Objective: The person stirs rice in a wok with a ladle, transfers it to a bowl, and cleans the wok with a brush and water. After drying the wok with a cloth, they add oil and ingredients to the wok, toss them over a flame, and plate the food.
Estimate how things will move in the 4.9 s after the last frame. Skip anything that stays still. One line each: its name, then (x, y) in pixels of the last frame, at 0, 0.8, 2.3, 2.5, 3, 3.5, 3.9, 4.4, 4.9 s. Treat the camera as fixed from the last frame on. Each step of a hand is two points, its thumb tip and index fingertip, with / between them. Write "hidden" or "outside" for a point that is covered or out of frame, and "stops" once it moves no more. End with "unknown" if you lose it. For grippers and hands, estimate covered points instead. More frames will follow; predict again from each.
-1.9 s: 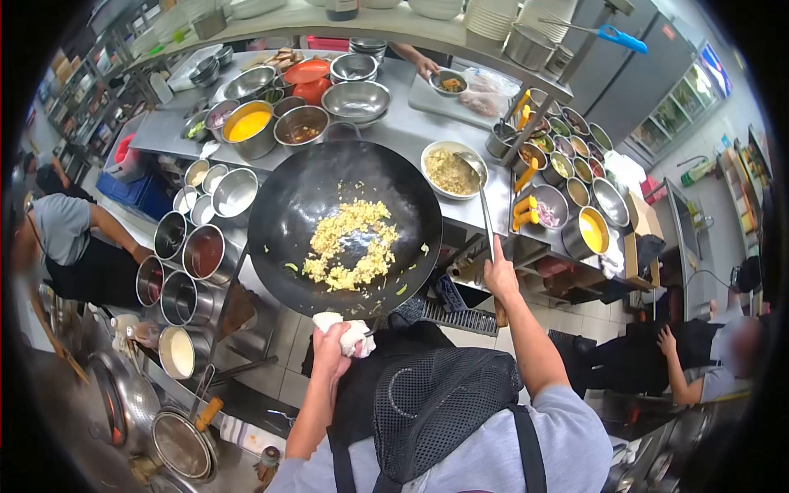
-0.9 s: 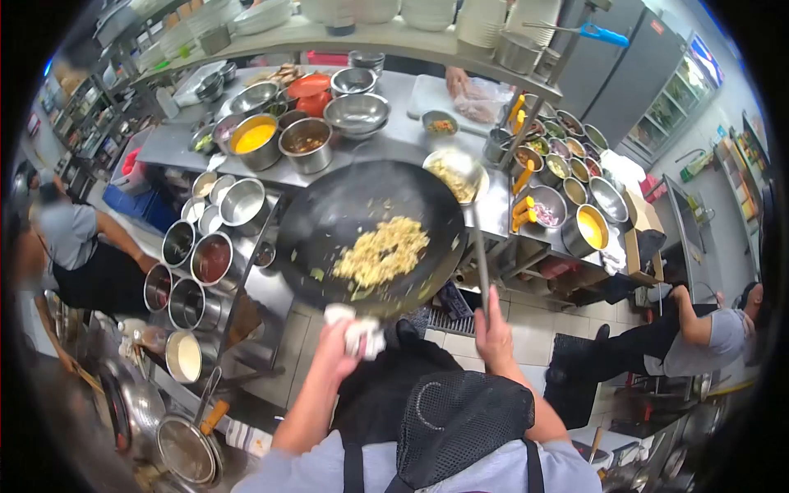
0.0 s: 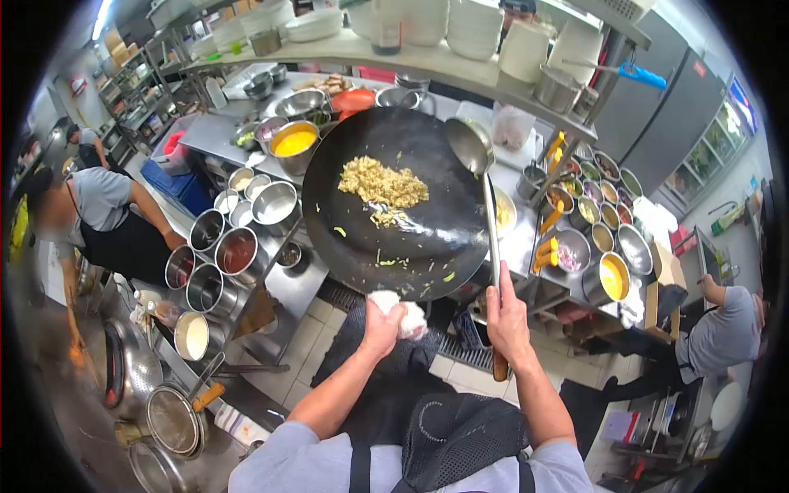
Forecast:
large black wok: (397, 203) (389, 268) (415, 190) (415, 177) (397, 166) (402, 175) (392, 170) (386, 171) (289, 306)
steel ladle with wooden handle: (493, 234) (496, 273) (465, 243) (482, 209) (529, 218) (456, 158) (539, 215) (530, 207) (349, 223)
white cloth: (401, 316) (373, 355) (397, 266) (409, 258) (407, 247) (411, 252) (398, 242) (392, 251) (345, 402)
left hand: (401, 303)/(392, 292) (373, 342)/(370, 334) (401, 254)/(396, 246) (412, 244)/(402, 234) (408, 237)/(393, 225) (409, 241)/(398, 232) (398, 232)/(386, 224) (390, 239)/(378, 231) (335, 391)/(329, 386)
right hand: (491, 288)/(504, 259) (506, 306)/(505, 287) (515, 283)/(499, 257) (528, 248)/(513, 224) (574, 249)/(557, 227) (502, 200)/(492, 179) (583, 248)/(567, 228) (577, 240)/(559, 218) (424, 257)/(410, 237)

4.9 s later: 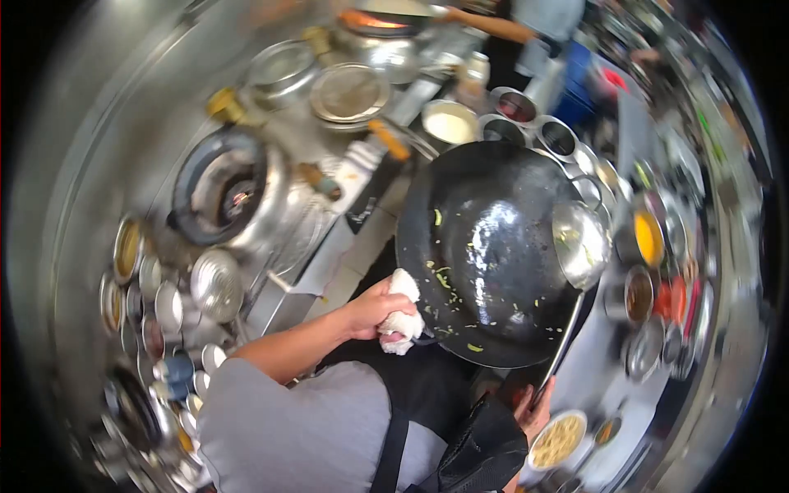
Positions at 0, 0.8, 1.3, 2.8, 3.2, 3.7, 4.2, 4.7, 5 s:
large black wok: (499, 254) (217, 192) stops
steel ladle with wooden handle: (573, 314) (269, 91) hidden (263, 81) (301, 54) (294, 58) (242, 85) (236, 157) (224, 140)
white cloth: (401, 313) (249, 240) (258, 299) (261, 293) stops
perforated steel skimmer: (217, 285) (217, 285) (217, 285) (217, 285) (217, 285) (207, 292) (195, 181) (179, 185) (168, 200)
left hand: (414, 304)/(417, 295) (238, 227)/(235, 230) (249, 284)/(245, 293) (229, 124)/(226, 126) (221, 293)/(210, 293) (256, 320)/(259, 325) (219, 211)/(220, 217) (210, 212)/(202, 219) (210, 236)/(193, 242)
right hand: (529, 388)/(551, 377) (281, 105)/(280, 90) (219, 95)/(220, 98) (285, 70)/(281, 75) (315, 64)/(304, 52) (299, 57)/(301, 58) (258, 78)/(257, 81) (285, 145)/(266, 142) (264, 137)/(249, 129)

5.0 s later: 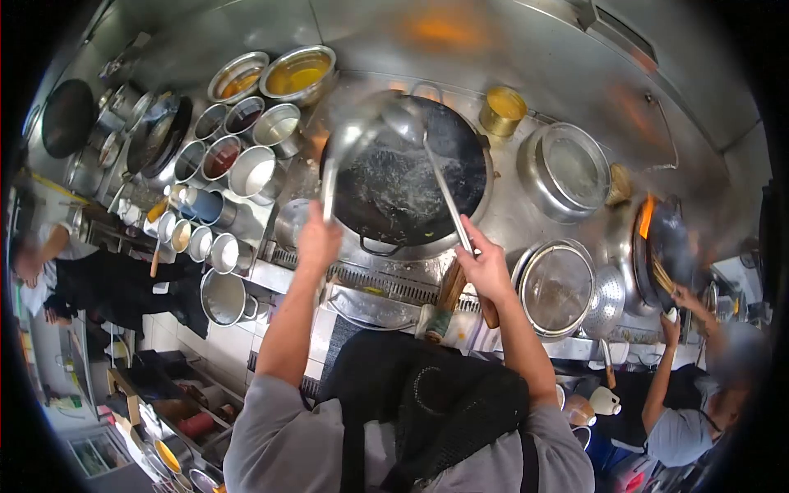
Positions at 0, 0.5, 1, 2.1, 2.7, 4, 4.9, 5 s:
steel ladle with wooden handle: (444, 191) (585, 210) (559, 211) (307, 192) (288, 183) (322, 201) (337, 226) (343, 224)
perforated steel skimmer: (355, 133) (295, 223) stops
bamboo wok brush: (446, 302) (446, 302) (446, 302) (487, 260) (405, 193) (414, 191) (379, 188) (409, 164)
left hand: (331, 227)/(317, 208) (283, 290)/(289, 285) (309, 257)/(301, 238) (269, 215)/(261, 200) (269, 216)/(259, 207) (276, 247)/(289, 226) (303, 268)/(324, 271) (307, 272)/(320, 270)
right hand: (463, 249)/(469, 218) (579, 222)/(586, 216) (569, 222)/(568, 222) (455, 273)/(477, 251) (395, 200)/(401, 185) (415, 203)/(419, 184) (401, 200)/(402, 170) (411, 197)/(414, 169)

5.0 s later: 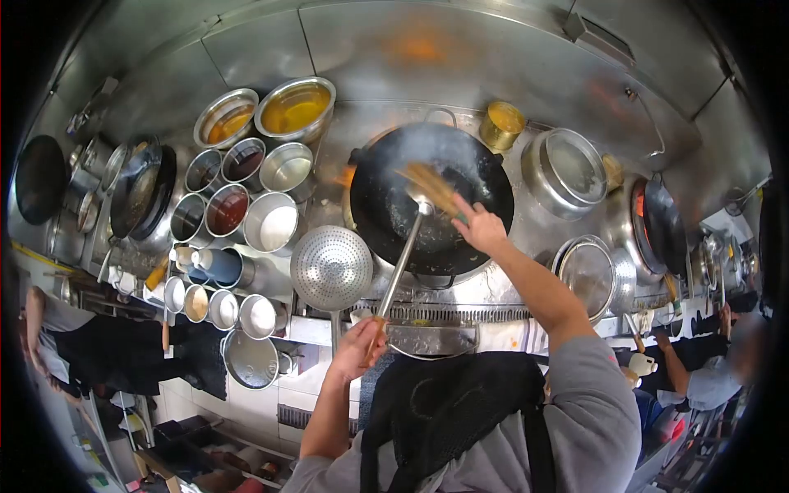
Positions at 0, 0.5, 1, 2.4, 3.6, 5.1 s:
steel ladle with wooden handle: (401, 265) (399, 247) (403, 246) (418, 244) (523, 295) (523, 295)
white cloth: (364, 332) (364, 332) (364, 332) (364, 332) (365, 326) (425, 286)
bamboo wok brush: (438, 192) (454, 188) (471, 188) (547, 127) (460, 197) (414, 252)
left hand: (372, 322)/(382, 316) (386, 313)/(377, 291) (398, 311)/(396, 303) (362, 327)/(364, 298) (366, 333)/(346, 320) (423, 280)/(424, 277)
right hand: (455, 226)/(453, 198) (481, 202)/(482, 174) (480, 214)/(482, 188) (571, 177)/(560, 143) (475, 211)/(475, 192) (448, 266)/(437, 244)

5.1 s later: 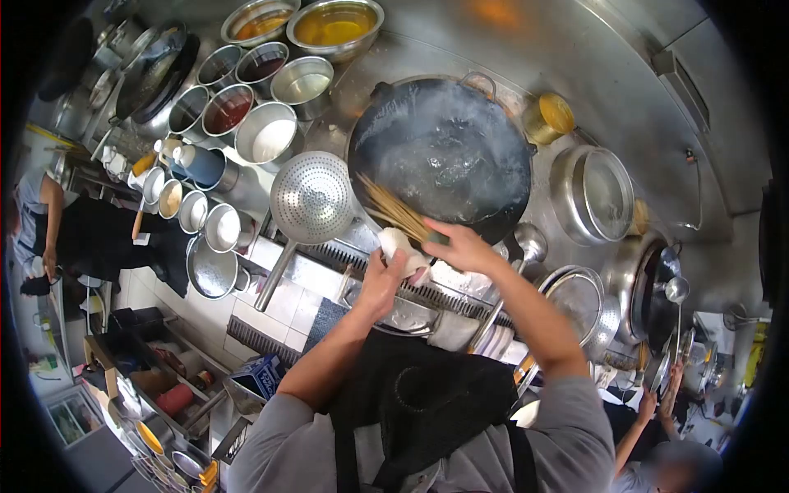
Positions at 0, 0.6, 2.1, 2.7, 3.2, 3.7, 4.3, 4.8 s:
large black wok: (439, 165) (438, 165) (436, 162) (442, 167) (442, 175) (446, 183) (519, 200) (449, 169)
white cloth: (402, 253) (407, 254) (408, 257) (404, 249) (398, 263) (408, 290) (427, 282) (395, 247)
bamboo wok brush: (401, 214) (483, 177) (492, 194) (485, 227) (474, 327) (486, 252) (545, 252) (596, 204)
left hand: (401, 246)/(404, 243) (403, 244)/(407, 242) (403, 248)/(405, 245) (412, 241)/(414, 241) (407, 257)/(409, 251) (417, 282)/(411, 272) (432, 286)/(428, 256) (403, 240)/(401, 231)
right hand: (432, 242)/(431, 214) (489, 203)/(492, 175) (488, 216)/(496, 186) (489, 254)/(500, 229) (459, 352)/(499, 340) (485, 291)/(489, 270) (537, 295)/(537, 265) (566, 242)/(600, 231)

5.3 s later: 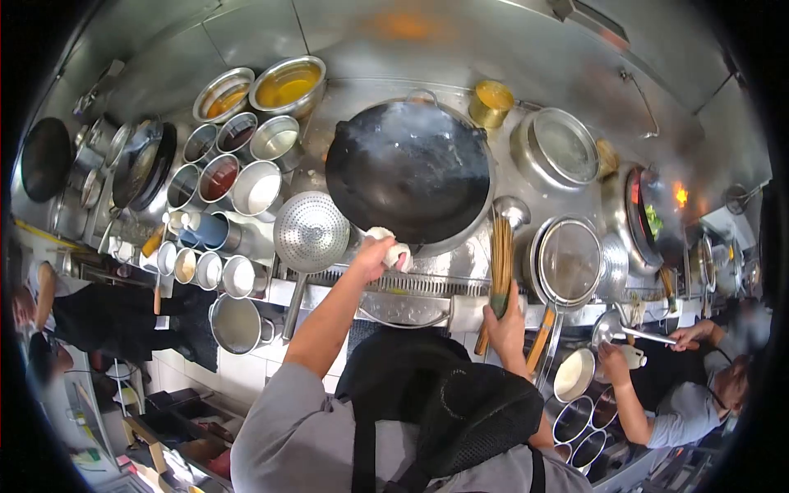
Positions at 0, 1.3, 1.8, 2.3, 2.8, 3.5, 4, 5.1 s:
steel ladle with wooden handle: (503, 265) (503, 265) (503, 265) (505, 260) (510, 170) (286, 107) (457, 207) (415, 258)
white cloth: (391, 249) (394, 252) (330, 291) (335, 302) stops
bamboo wok brush: (501, 266) (364, 190) (509, 203) (473, 283) stops
left hand: (393, 237)/(394, 235) (390, 233)/(384, 238) (336, 283)/(329, 278) (330, 312)/(299, 300) (305, 349)/(292, 343) (300, 379)/(297, 377) (310, 390)/(305, 390) outside
right hand: (486, 311)/(515, 281) (390, 208)/(389, 180) (491, 231)/(512, 220) (500, 265)/(516, 250) (500, 179)/(512, 162) (296, 119)/(298, 115) (470, 251)/(474, 225) (423, 278)/(424, 282)

